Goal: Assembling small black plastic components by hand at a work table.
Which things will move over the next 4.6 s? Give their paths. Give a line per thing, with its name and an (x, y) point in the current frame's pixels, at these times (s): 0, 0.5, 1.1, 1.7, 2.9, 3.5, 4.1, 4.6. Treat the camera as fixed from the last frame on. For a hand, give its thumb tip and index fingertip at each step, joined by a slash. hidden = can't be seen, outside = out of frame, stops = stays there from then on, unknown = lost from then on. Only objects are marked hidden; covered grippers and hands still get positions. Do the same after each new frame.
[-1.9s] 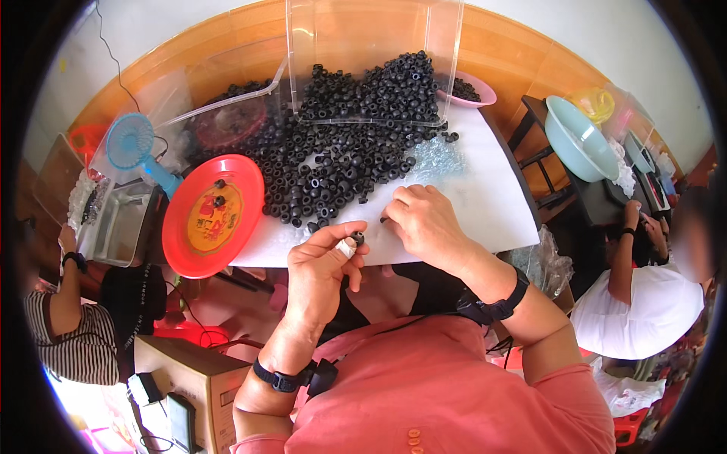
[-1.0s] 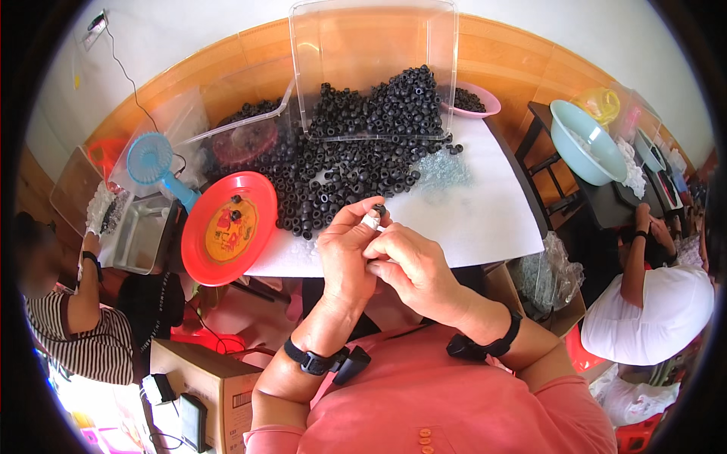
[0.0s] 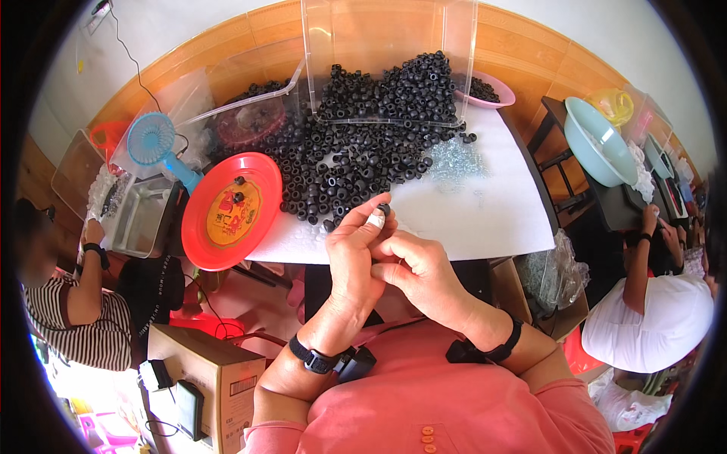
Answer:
black plastic ball cap: (384, 209) (386, 212) (391, 226) (389, 228) (393, 236) (394, 235) (396, 237) (402, 239)
small black plastic plug: hidden hidden (400, 213) (394, 222) hidden hidden (402, 231) (402, 231)
left hand: (377, 212)/(383, 196) (380, 216)/(384, 202) (385, 228)/(391, 219) (386, 230)/(389, 222) (391, 237)/(393, 229) stops
right hand: (375, 269)/(378, 259) (374, 267)/(377, 260) (405, 212)/(409, 208) (398, 224)/(403, 219) (403, 234)/(407, 228) (401, 228)/(407, 228) (410, 238)/(412, 234) (412, 240)/(414, 235)

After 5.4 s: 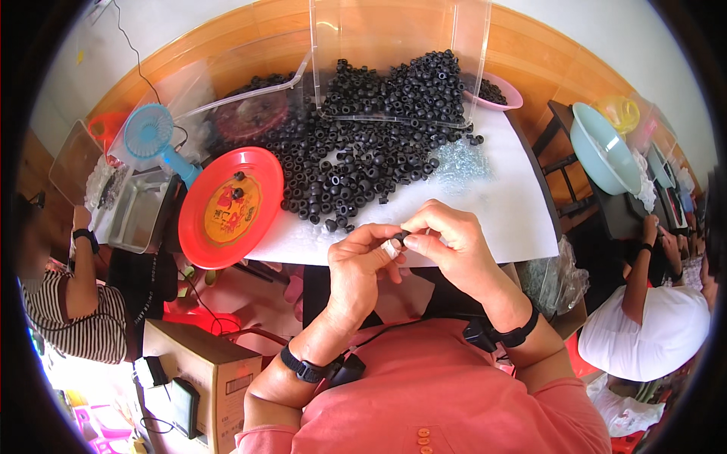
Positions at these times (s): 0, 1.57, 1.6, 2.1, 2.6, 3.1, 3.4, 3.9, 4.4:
right hand: (409, 238)/(409, 232) (403, 227)/(402, 220) (402, 227)/(401, 219) (405, 226)/(403, 217) (401, 228)/(403, 224) (402, 229)/(407, 226) (402, 233)/(405, 227) (405, 235)/(404, 229) (407, 233)/(410, 232)

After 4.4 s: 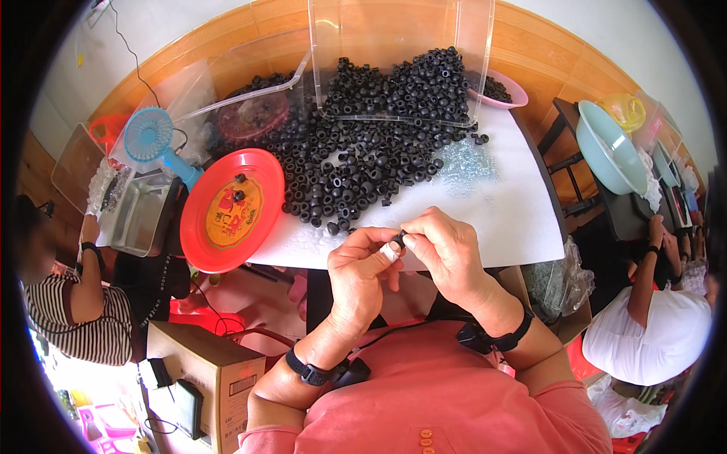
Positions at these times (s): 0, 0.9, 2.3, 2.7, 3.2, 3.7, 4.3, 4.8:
black plastic ball cap: (399, 241) (400, 239) (399, 243) (399, 244) (403, 253) (405, 260) hidden hidden
left hand: (395, 242)/(395, 235) (394, 241)/(394, 235) (394, 241)/(396, 236) (393, 238)/(397, 234) (396, 249)/(403, 253) (397, 255)/(406, 261) (392, 259)/(405, 244) (394, 259)/(410, 241)
right hand: (410, 236)/(414, 235) (411, 237)/(407, 233) (411, 250)/(413, 240) (396, 248)/(408, 240) (398, 263)/(416, 247) (396, 269)/(416, 255) (407, 250)/(412, 239) (419, 240)/(418, 238)

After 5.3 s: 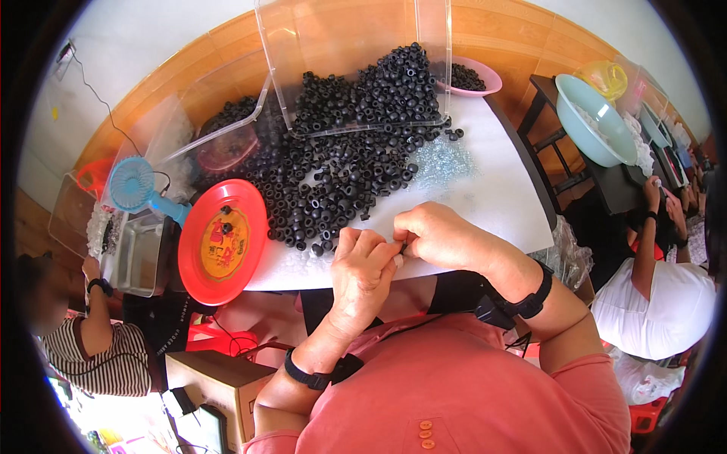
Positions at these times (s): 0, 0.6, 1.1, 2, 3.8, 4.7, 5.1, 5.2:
black plastic ball cap: (402, 246) (400, 241) (397, 242) (403, 245) (232, 210) stops
left hand: (393, 260)/(397, 246) (396, 248)/(396, 243) (393, 245)/(392, 239) (399, 251)/(399, 239) (418, 247)/(425, 232) (385, 250)/(393, 239) (387, 252)/(394, 239) (389, 257)/(397, 239)
right hand: (410, 248)/(403, 242) (406, 244)/(407, 241) (404, 241)/(403, 240) (409, 227)/(409, 227) (474, 207)/(478, 201) (476, 217)/(472, 209) (472, 213)/(470, 209) (466, 221)/(465, 217)

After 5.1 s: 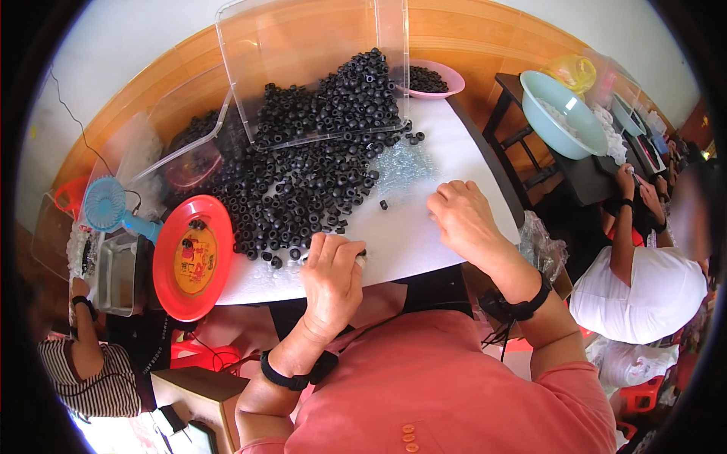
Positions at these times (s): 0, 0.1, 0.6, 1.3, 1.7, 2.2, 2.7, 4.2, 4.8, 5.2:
small black plastic plug: (384, 204) (384, 204) (384, 204) (384, 204) (387, 202) (394, 230) (393, 231) (363, 239) (361, 244) (364, 247)
left hand: (351, 259)/(358, 246) (354, 264)/(360, 246) (365, 265)/(362, 247) (358, 260)/(361, 249) (359, 264)/(364, 249) (354, 268)/(362, 250) (356, 268)/(361, 252) (360, 252)/(363, 243) stops
right hand: (437, 215)/(435, 211) (430, 223)/(429, 220) (377, 249)/(375, 242) (367, 271)/(357, 254) (395, 207)/(395, 202) (408, 230)/(401, 223) (403, 229)/(394, 224) (366, 240)/(372, 235) (364, 242)/(372, 240) (376, 246)/(373, 241)

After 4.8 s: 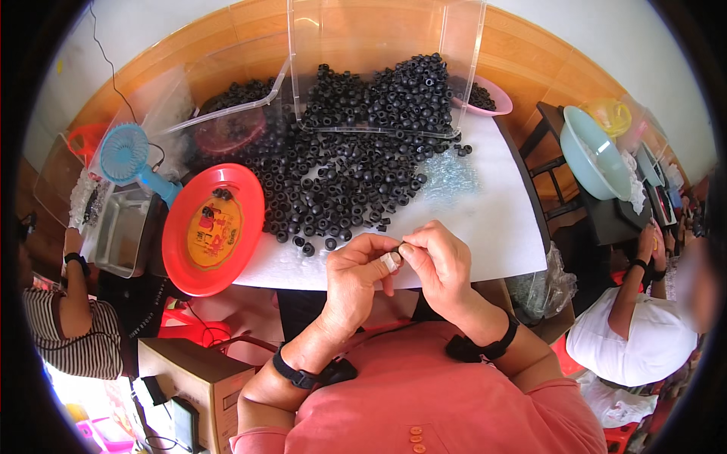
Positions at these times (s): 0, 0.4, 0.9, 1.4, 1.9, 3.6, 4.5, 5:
black plastic ball cap: (398, 253) (401, 253) (402, 257) (409, 254) (409, 274) (210, 192) stops
black plastic ball cap: hidden hidden hidden hidden hidden (374, 220) (382, 237) (393, 250)
left hand: (397, 253)/(399, 246) (394, 257)/(397, 250) (395, 256)/(397, 251) (394, 257)/(399, 253) (400, 273)/(404, 275) (360, 224)/(366, 212) (379, 245)/(379, 236) (391, 253)/(402, 236)
right hand: (405, 244)/(414, 243) (415, 249)/(414, 244) (407, 266)/(415, 263) (402, 260)/(417, 252) (396, 285)/(416, 266) (422, 222)/(422, 220) (427, 231)/(427, 228) (430, 235)/(431, 232)

